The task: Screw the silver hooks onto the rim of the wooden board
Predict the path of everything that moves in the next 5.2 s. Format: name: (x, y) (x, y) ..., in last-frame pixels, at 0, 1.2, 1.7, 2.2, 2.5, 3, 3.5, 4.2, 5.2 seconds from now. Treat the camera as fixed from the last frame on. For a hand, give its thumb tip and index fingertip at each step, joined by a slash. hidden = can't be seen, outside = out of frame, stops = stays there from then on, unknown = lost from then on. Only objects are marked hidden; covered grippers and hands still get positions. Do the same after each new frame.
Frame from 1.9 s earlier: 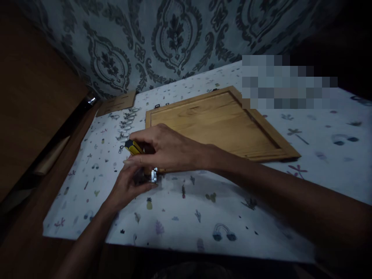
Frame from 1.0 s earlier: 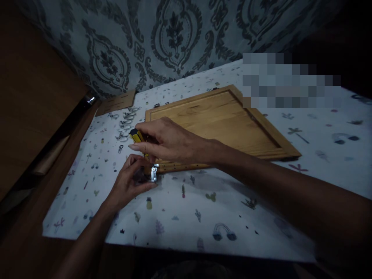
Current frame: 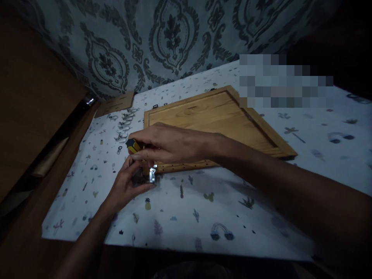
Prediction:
yellow and black screwdriver: (135, 146) (134, 143) (134, 141) (134, 143) (131, 149) (130, 149) (138, 125) (137, 136) (133, 143)
right hand: (133, 156)/(146, 156) (125, 151)/(147, 149) (123, 147)/(148, 145) (123, 152)/(147, 149) (121, 160)/(140, 154) (120, 159)/(142, 154) (121, 129)/(145, 135) (125, 141)/(145, 144) (123, 148)/(144, 148)

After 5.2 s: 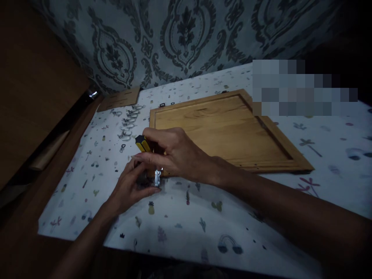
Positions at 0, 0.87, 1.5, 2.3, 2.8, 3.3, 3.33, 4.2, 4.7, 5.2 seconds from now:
yellow and black screwdriver: (144, 146) (148, 144) (147, 145) (136, 162) (140, 154) (157, 114) (156, 115) (146, 145) stops
left hand: (160, 187)/(156, 163) (159, 186)/(156, 168) (160, 186)/(156, 164) (157, 185)/(156, 176) (158, 186)/(153, 169) (160, 186)/(156, 169) (159, 186)/(156, 169) (159, 185)/(157, 165) stops
right hand: (134, 152)/(156, 153) (135, 151)/(158, 153) (136, 152)/(158, 153) (129, 172)/(146, 170) (132, 164)/(151, 162) (133, 119)/(159, 131) (133, 118)/(160, 130) (134, 152)/(156, 155) stops

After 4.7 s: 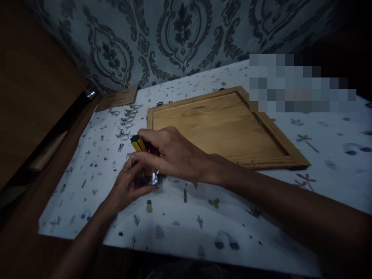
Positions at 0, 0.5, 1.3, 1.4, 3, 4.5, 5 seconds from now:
yellow and black screwdriver: (140, 146) (139, 146) (137, 149) (137, 149) hidden (220, 163) (202, 154)
left hand: (156, 184)/(154, 160) (156, 184)/(153, 162) (156, 184)/(152, 165) (156, 184)/(152, 164) (156, 185)/(153, 167) (153, 182)/(153, 167) unknown
right hand: (130, 152)/(153, 154) (129, 153)/(152, 153) (127, 162)/(149, 158) (128, 161)/(150, 157) (108, 112)/(140, 157) (223, 123)/(206, 164) (197, 127)/(199, 141)

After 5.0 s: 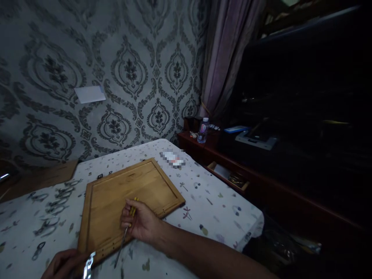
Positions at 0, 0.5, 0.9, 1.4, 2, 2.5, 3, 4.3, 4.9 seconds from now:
silver metal hook: hidden hidden hidden hidden hidden hidden hidden (32, 200) (21, 193)
right hand: (126, 195)/(127, 207) (131, 193)/(124, 197) (129, 193)/(133, 201) (127, 196)/(135, 201) (127, 196)/(135, 201) (127, 194)/(132, 201) stops

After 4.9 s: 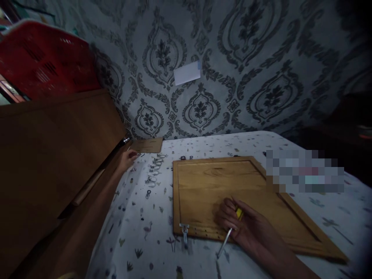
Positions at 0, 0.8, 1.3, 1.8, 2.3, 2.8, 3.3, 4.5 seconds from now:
yellow and black screwdriver: (235, 221) (238, 267) (217, 268) (213, 259) (212, 255) (216, 242) (211, 259) (212, 257)
silver metal hook: (138, 155) (210, 238) (203, 241) (199, 240) stops
left hand: (140, 152)/(139, 150) (214, 225)/(204, 229) (195, 232)/(197, 223) (203, 259)/(199, 229) (203, 258)/(202, 229) (199, 251)/(199, 230) (202, 254)/(200, 229) (203, 253)/(199, 231)
right hand: (231, 199)/(236, 210) (220, 256)/(212, 253) (222, 271)/(206, 268) (203, 259)/(204, 269) (198, 254)/(209, 270) (209, 240)/(202, 240) (214, 246)/(200, 238) (216, 243)/(201, 236)

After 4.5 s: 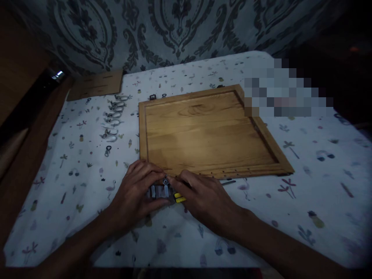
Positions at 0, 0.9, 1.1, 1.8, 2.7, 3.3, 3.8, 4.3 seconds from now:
yellow and black screwdriver: (180, 198) (211, 154) (202, 155) (189, 161) (191, 163) (190, 163) (194, 163) (194, 164)
left hand: (171, 198)/(168, 179) (171, 197)/(166, 180) (171, 198)/(165, 181) (171, 198)/(168, 179) (169, 198)/(165, 181) (132, 160)/(134, 158) (86, 112)/(83, 110) (88, 112)/(84, 109)
right hand: (186, 184)/(170, 182) (170, 130)/(188, 185) (166, 135)/(182, 184) (155, 143)/(174, 184) (155, 146)/(176, 185) (157, 146)/(174, 184) (159, 148)/(178, 179) unknown

